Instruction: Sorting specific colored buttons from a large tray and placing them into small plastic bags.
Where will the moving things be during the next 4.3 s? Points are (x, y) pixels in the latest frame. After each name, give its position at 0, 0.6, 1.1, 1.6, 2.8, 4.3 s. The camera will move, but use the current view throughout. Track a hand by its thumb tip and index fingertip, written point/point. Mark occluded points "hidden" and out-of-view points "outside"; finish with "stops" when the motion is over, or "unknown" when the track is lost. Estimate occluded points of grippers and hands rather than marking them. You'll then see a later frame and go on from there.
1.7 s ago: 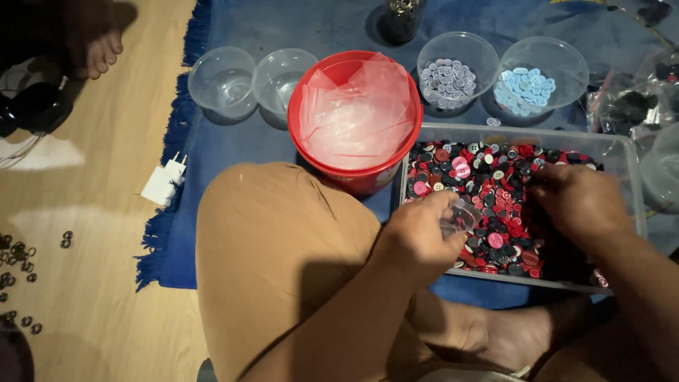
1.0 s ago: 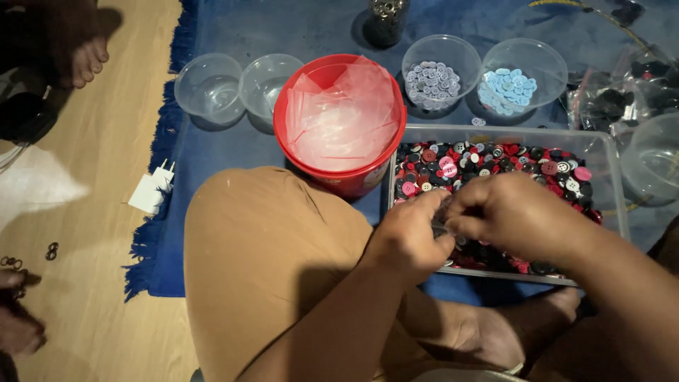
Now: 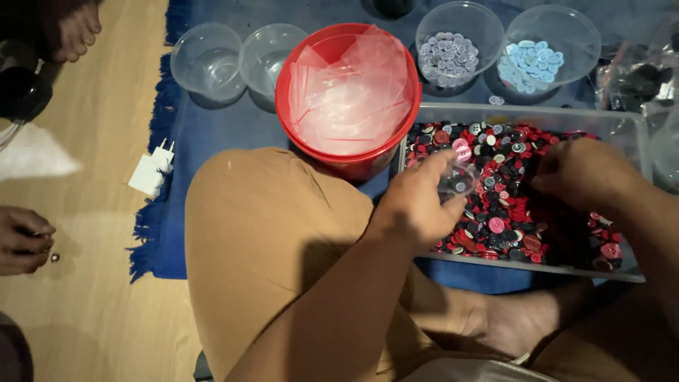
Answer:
small clear bag of black buttons: (457, 181) (456, 187) (450, 194) (456, 188) (457, 193) (459, 195)
left hand: (455, 200)/(453, 154) (454, 208)/(454, 159) (455, 207)/(453, 160) (453, 208)/(452, 167) (456, 212)/(455, 167) (455, 215)/(454, 171)
right hand: (542, 186)/(549, 185) (512, 160)/(489, 130) (466, 184)/(458, 179) (485, 154)/(479, 142) (474, 212)/(450, 193) (534, 172)/(535, 165)

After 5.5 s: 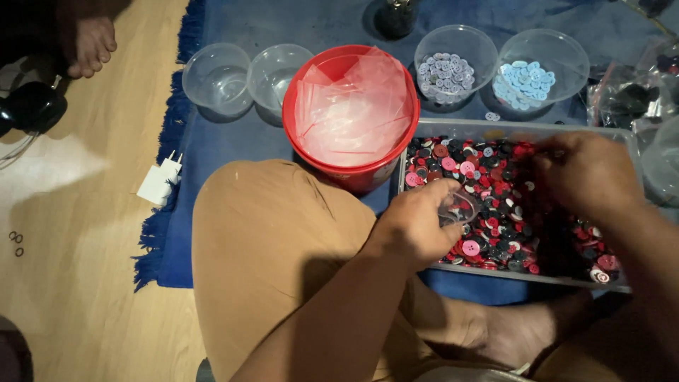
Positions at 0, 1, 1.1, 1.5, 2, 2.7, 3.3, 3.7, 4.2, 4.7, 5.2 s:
small clear bag of black buttons: (457, 209) (458, 210) (458, 209) (457, 208) (449, 211) (454, 206) (444, 184) (446, 184) (447, 189) (433, 182) (438, 186)
left hand: (451, 229)/(454, 185) (452, 231)/(454, 187) (454, 229)/(455, 186) (452, 229)/(453, 186) (456, 226)/(456, 191) (464, 226)/(457, 189) (448, 205)/(439, 164) (448, 204)/(441, 166) (450, 208)/(441, 170) (442, 195)/(430, 162) (447, 202)/(436, 168)
right hand: (545, 164)/(545, 154) (526, 185)/(525, 181) (496, 181)/(493, 159) (497, 189)/(496, 193) (468, 211)/(454, 204) (470, 251)/(453, 207) (561, 201)/(538, 193) (463, 257)/(450, 246) (550, 209)/(544, 209) (440, 251)/(435, 253) (445, 250)/(451, 247)

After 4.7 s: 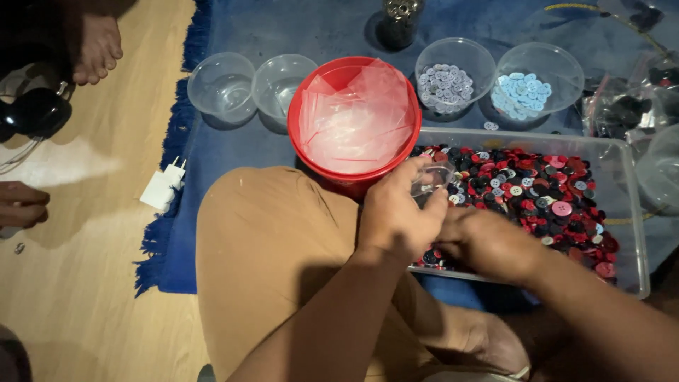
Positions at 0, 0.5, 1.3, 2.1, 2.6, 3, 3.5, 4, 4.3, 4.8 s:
small clear bag of black buttons: (433, 181) (439, 186) (450, 197) (455, 219) (465, 211) (480, 211) (481, 216) (485, 224) (483, 231) (482, 212)
left hand: (442, 194)/(431, 163) (447, 202)/(436, 168) (451, 218)/(444, 175) (460, 234)/(462, 202) (472, 237)/(469, 195) (470, 224)/(470, 202) (462, 211)/(461, 214) (476, 225)/(474, 218) (473, 221)/(468, 222) (458, 204)/(458, 206)
right hand: (439, 251)/(434, 252) (444, 250)/(450, 247) (471, 226)/(475, 229) (473, 232)/(459, 215) (494, 227)/(491, 215) (511, 221)/(507, 213) (514, 224)/(501, 207) (509, 230)/(506, 218) (499, 231)/(482, 212) (494, 243)/(476, 219)

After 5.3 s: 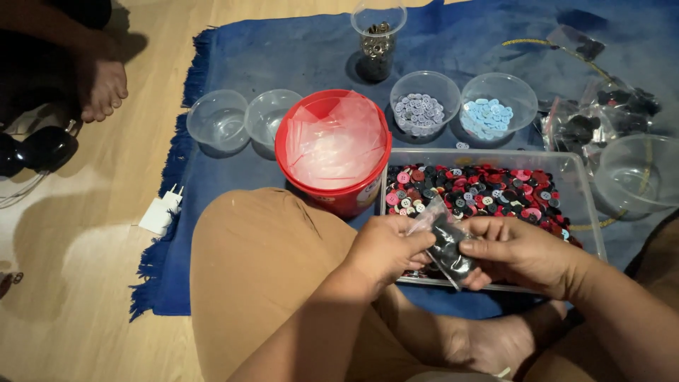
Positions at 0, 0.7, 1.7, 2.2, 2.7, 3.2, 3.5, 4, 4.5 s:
small clear bag of black buttons: (446, 242) (440, 251) (439, 262) (441, 241) (452, 233) (447, 229) (456, 236) (448, 226) (453, 233)
left hand: (428, 238)/(429, 238) (428, 241)/(429, 239) (430, 236)/(433, 252) (431, 251)/(413, 267) (444, 264)/(431, 191) (418, 238)/(413, 236) (435, 241)/(426, 241) (437, 238)/(429, 243) (437, 233)/(438, 241)
right hand: (464, 248)/(449, 249) (455, 236)/(446, 240) (438, 246)/(442, 254) (453, 239)/(454, 233) (469, 214)/(466, 209) (456, 212)/(436, 222) (456, 210)/(432, 227) (452, 207)/(433, 228) (451, 206)/(431, 218)

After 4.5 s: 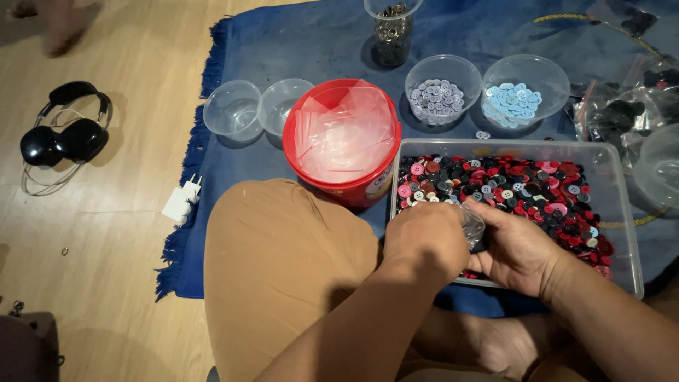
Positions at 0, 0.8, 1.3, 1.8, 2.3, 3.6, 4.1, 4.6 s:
small clear bag of black buttons: (470, 227) (462, 216) (463, 204) (467, 210) (461, 218) (463, 226) (468, 219) (462, 227)
left hand: (452, 228)/(453, 235) (454, 237)/(456, 239) (463, 220)/(461, 207) (445, 215)/(449, 208) (461, 229)/(452, 211) (458, 236)/(448, 215) (452, 223)/(451, 227) (448, 232)/(444, 222)
right hand: (469, 199)/(448, 211) (469, 217)/(462, 220) (492, 205)/(481, 204) (492, 208)/(483, 204) (488, 215)/(480, 212) (487, 227)/(483, 232) (477, 228)/(469, 205) (494, 237)/(485, 229)

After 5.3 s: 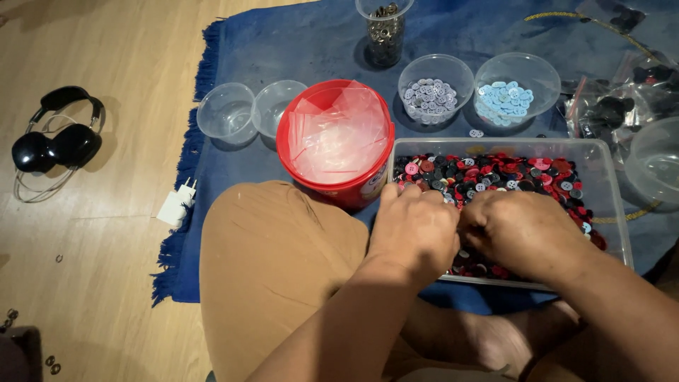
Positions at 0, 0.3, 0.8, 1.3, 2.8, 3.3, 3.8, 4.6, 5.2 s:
small clear bag of black buttons: hidden hidden hidden (479, 191) (594, 113) stops
small empty clear plastic bag: hidden hidden hidden hidden (328, 76) (475, 195) (441, 208) (454, 226) (453, 229)
left hand: (449, 227)/(444, 221) (447, 224)/(443, 227) (453, 229)/(447, 220) (441, 161)/(443, 138) (303, 87)/(296, 80) (474, 197)/(462, 194) (436, 229)/(431, 220) (456, 233)/(449, 221) (452, 245)/(443, 203)
right hand: (474, 239)/(473, 235) (472, 239)/(478, 233) (476, 233)/(480, 230) (518, 181)/(515, 188) (497, 221)/(493, 214) (484, 219)/(481, 215) (455, 240)/(453, 223) (468, 231)/(475, 236) (481, 225)/(474, 218)

